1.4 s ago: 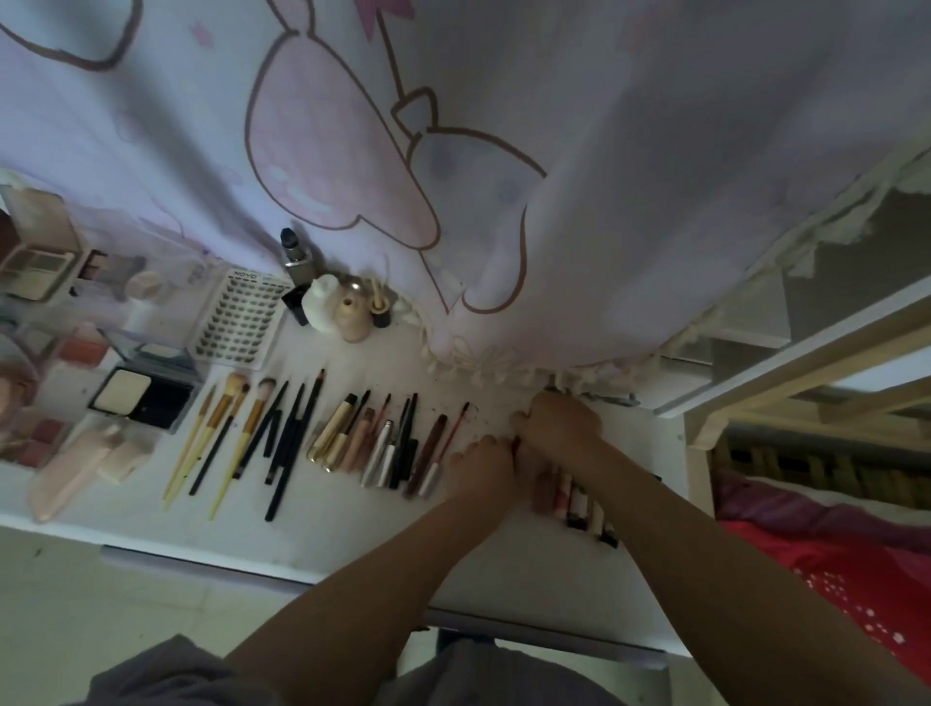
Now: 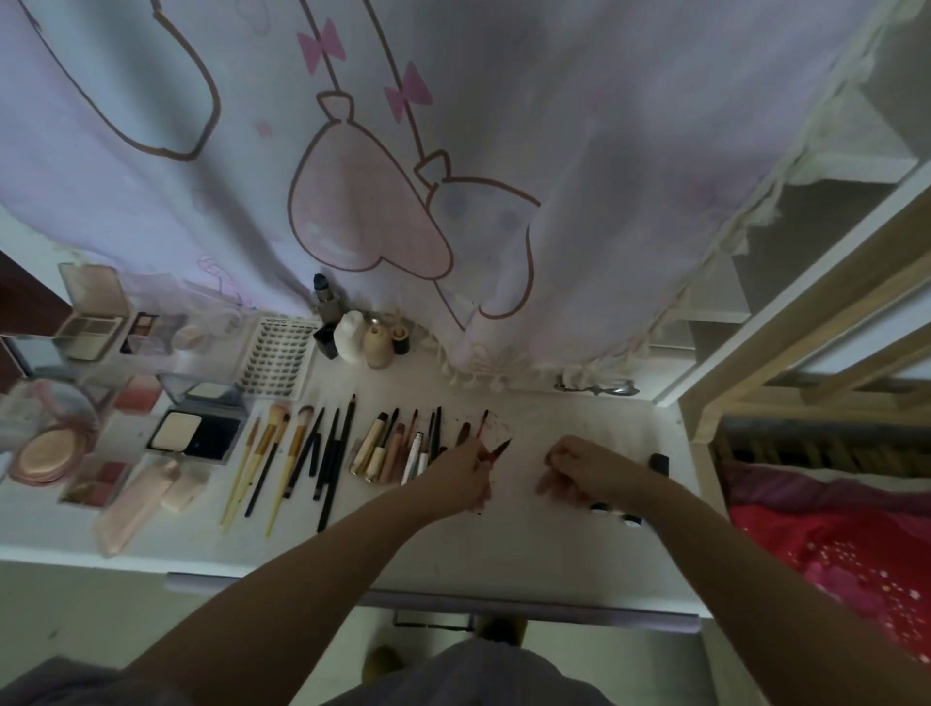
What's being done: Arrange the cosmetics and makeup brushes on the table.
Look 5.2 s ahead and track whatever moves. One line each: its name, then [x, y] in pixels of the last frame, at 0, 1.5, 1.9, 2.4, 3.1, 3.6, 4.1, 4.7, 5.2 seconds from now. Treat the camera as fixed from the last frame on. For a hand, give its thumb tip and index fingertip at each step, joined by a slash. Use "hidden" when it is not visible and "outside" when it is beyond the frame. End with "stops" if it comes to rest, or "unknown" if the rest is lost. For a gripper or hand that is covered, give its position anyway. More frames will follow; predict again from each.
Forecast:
dusty rose lip gloss tube: hidden [553, 445] [559, 431] [555, 470] [545, 487] [506, 499] [526, 459] [514, 427] [520, 414]
dusty rose applicator cap: hidden hidden hidden hidden hidden [575, 491] [589, 455] [543, 426] [542, 415]
left hand: [488, 460]/[487, 467] [546, 449]/[532, 442] [564, 429]/[552, 449] [553, 461]/[548, 493] [548, 467]/[538, 510] [511, 472]/[518, 512] [523, 471]/[531, 467] [518, 429]/[517, 426] [516, 423]/[503, 406]
right hand: [549, 455]/[545, 466] [536, 416]/[562, 449] [553, 394]/[577, 437] [561, 434]/[565, 471] [556, 456]/[565, 492] [572, 485]/[576, 477] [581, 467]/[574, 459] [543, 432]/[534, 433] [552, 427]/[546, 404]

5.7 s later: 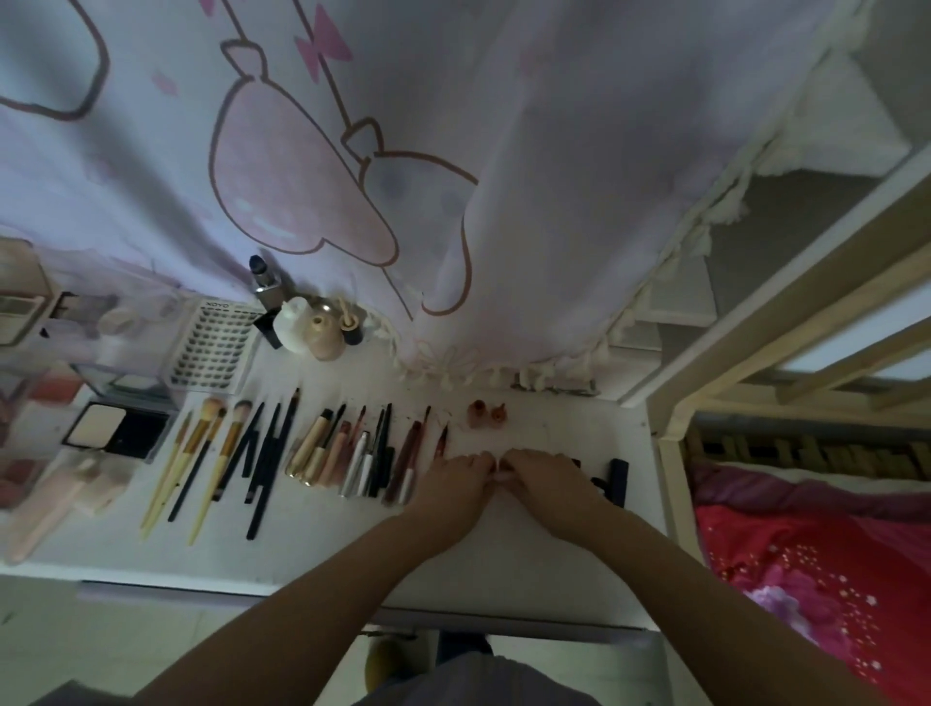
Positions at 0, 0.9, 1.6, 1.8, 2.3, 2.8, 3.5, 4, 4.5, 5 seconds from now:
slim pink and silver lipstick: [495, 472] [479, 500] [472, 440] stops
translucent pink lipstick cap: hidden [523, 492] [497, 438] stops
red lip tint with pale label: hidden hidden hidden hidden hidden [547, 480] [514, 466] [479, 535] [471, 526] [482, 535]
left hand: [495, 473]/[488, 472] [472, 501]/[464, 507] [475, 443]/[471, 431] [472, 444]/[467, 431] [465, 461]/[449, 449] [557, 486]/[534, 475] [510, 471]/[506, 448] [478, 534]/[475, 533] [470, 525]/[469, 519] [478, 537]/[475, 535]
right hand: [493, 471]/[505, 475] [517, 484]/[519, 493] [496, 435]/[496, 426] [499, 440]/[500, 436] [507, 437]/[518, 423] [539, 450]/[555, 465] [520, 435]/[527, 462] [492, 521]/[489, 534] [491, 508]/[487, 523] [503, 507]/[498, 527]

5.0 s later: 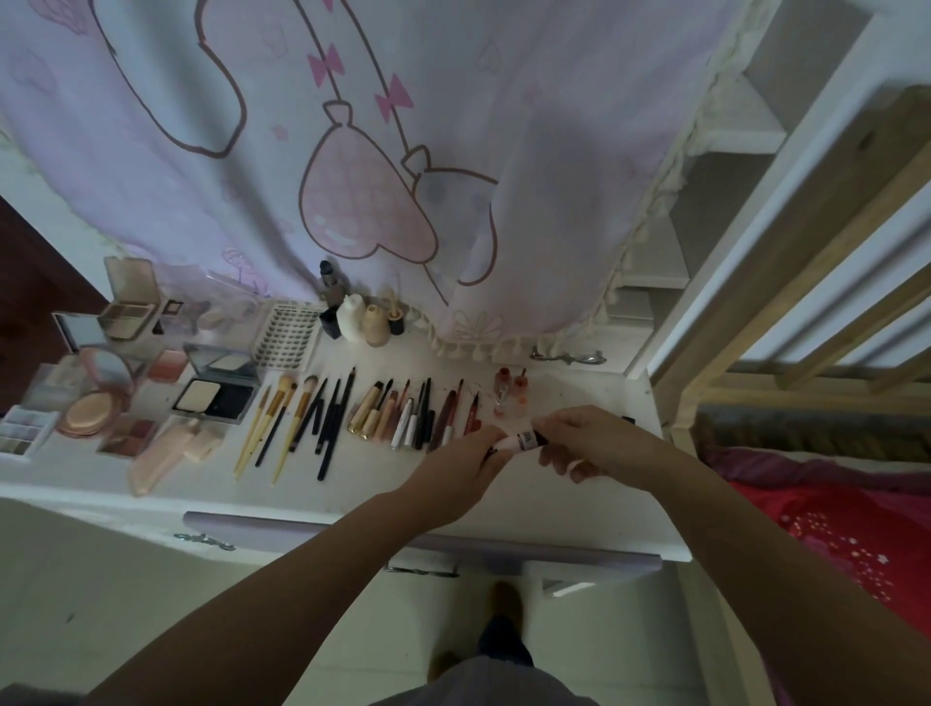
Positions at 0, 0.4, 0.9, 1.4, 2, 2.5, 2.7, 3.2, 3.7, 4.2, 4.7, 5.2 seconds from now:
red lip tint with pale label: [512, 443] [517, 442] [520, 457] [494, 428] stops
dark applicator cap with silver rim: hidden hidden [563, 449] [542, 436] [517, 426] stops
peach lip gloss tube: hidden hidden hidden hidden hidden hidden [543, 420] [546, 455] [550, 464] [542, 471] [528, 461] [529, 452]
black square applicator cap: hidden hidden [536, 424] [536, 424] [536, 424] [536, 424] [534, 418] [550, 441] [550, 446] [550, 451] [550, 458] [551, 449]
left hand: [509, 449]/[506, 454] [516, 446]/[513, 451] [516, 459]/[517, 459] [499, 435]/[492, 435] [490, 428]/[483, 422] [491, 433]/[474, 419] [491, 457]/[484, 443] [550, 460]/[539, 462] [544, 471]/[547, 474] [543, 468]/[542, 481] [531, 458]/[525, 473] [530, 449]/[526, 462]
right hand: [528, 420]/[525, 440] [537, 425]/[533, 440] [556, 446]/[557, 442] [542, 438]/[530, 442] [515, 432]/[520, 425] [511, 432]/[522, 419] [539, 426]/[546, 408] [548, 451]/[550, 454] [549, 442]/[556, 468] [543, 448]/[554, 475] [543, 434]/[544, 466] [551, 425]/[548, 446]

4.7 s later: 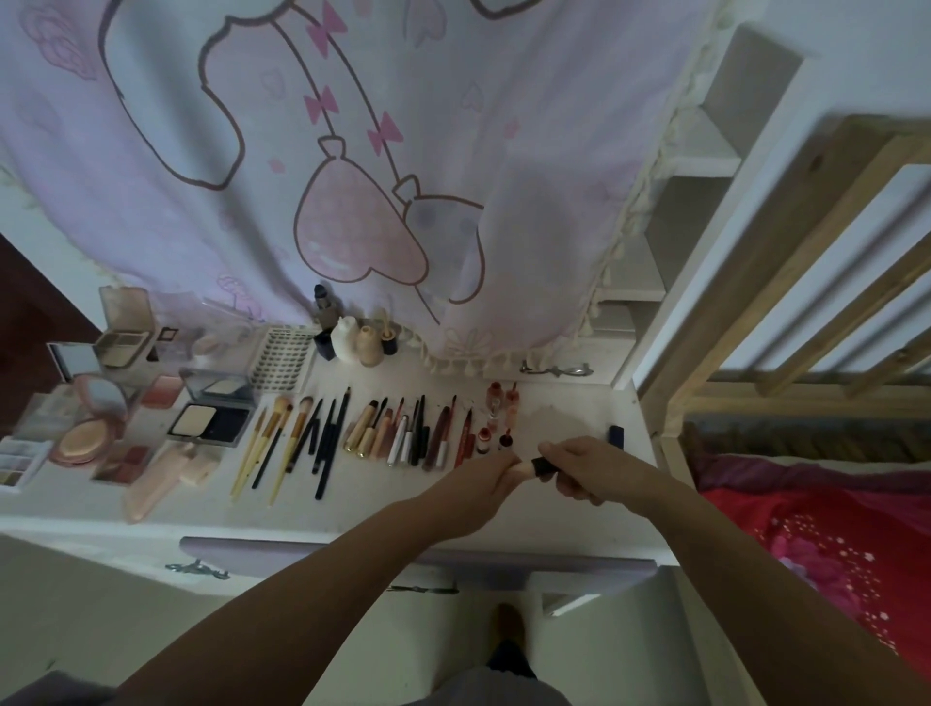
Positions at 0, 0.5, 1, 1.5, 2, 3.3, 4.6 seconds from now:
peach lip gloss tube: [522, 470] [522, 461] [524, 453] [524, 450] [528, 459] [542, 401] [543, 401]
black square applicator cap: [543, 467] [543, 458] [543, 448] [545, 447] [547, 457] [557, 406] [557, 403]
red lip tint with pale label: [588, 445] [588, 445] [588, 445] [588, 445] [588, 445] [588, 445] [557, 437]
left hand: [525, 467]/[519, 482] [524, 458]/[520, 471] [523, 451]/[519, 463] [524, 448]/[520, 458] [525, 458]/[522, 466] [539, 411]/[538, 408] [543, 446]/[541, 446]
right hand: [535, 443]/[538, 474] [542, 434]/[540, 455] [545, 431]/[539, 445] [546, 430]/[546, 449] [546, 443]/[546, 463] [554, 409]/[554, 404] [547, 408]/[554, 448]

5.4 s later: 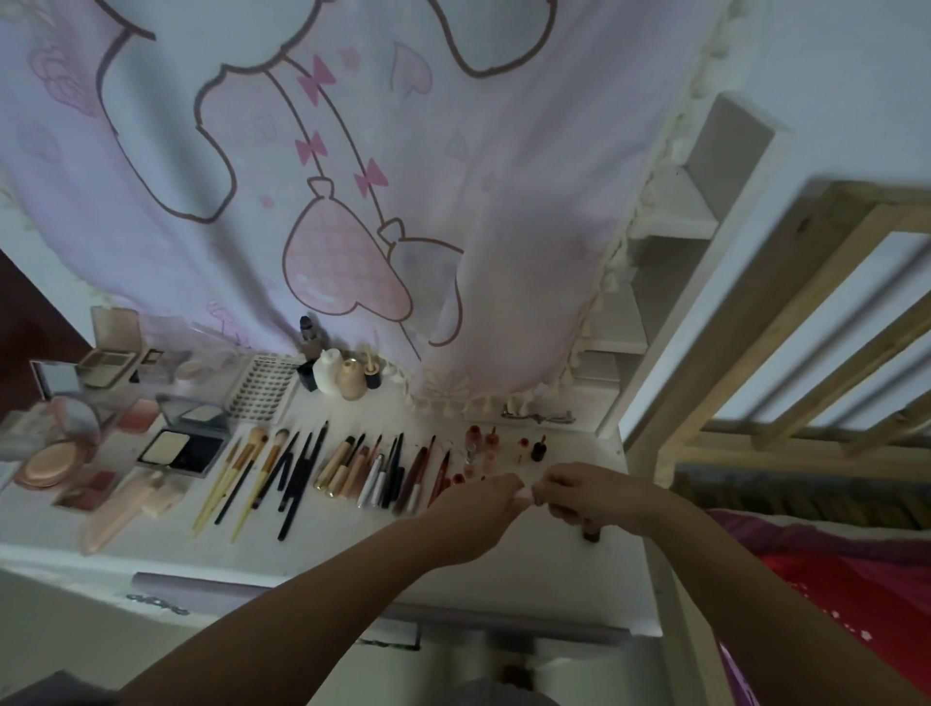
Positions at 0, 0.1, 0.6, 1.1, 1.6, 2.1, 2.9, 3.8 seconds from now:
red lip tint with pale label: [524, 495] [523, 495] [505, 488] [524, 479] stops
dark applicator cap with silver rim: hidden hidden [577, 477] [561, 467] [544, 469] stops
black rectangular lipstick: [591, 530] [591, 530] [591, 530] [591, 530] [591, 530] [591, 515] [527, 515] [520, 490]
left hand: [523, 494]/[519, 499] [523, 495]/[516, 498] [508, 489]/[503, 486] [527, 483]/[523, 480] [522, 482]/[522, 480] [569, 513]/[553, 514] [535, 516]/[537, 517] [520, 499]/[518, 489]
right hand: [521, 481]/[534, 504] [523, 477]/[532, 500] [582, 473]/[569, 483] [555, 474]/[555, 467] [540, 470]/[540, 463] [578, 489]/[594, 486] [517, 490]/[532, 512] [541, 502]/[536, 491]

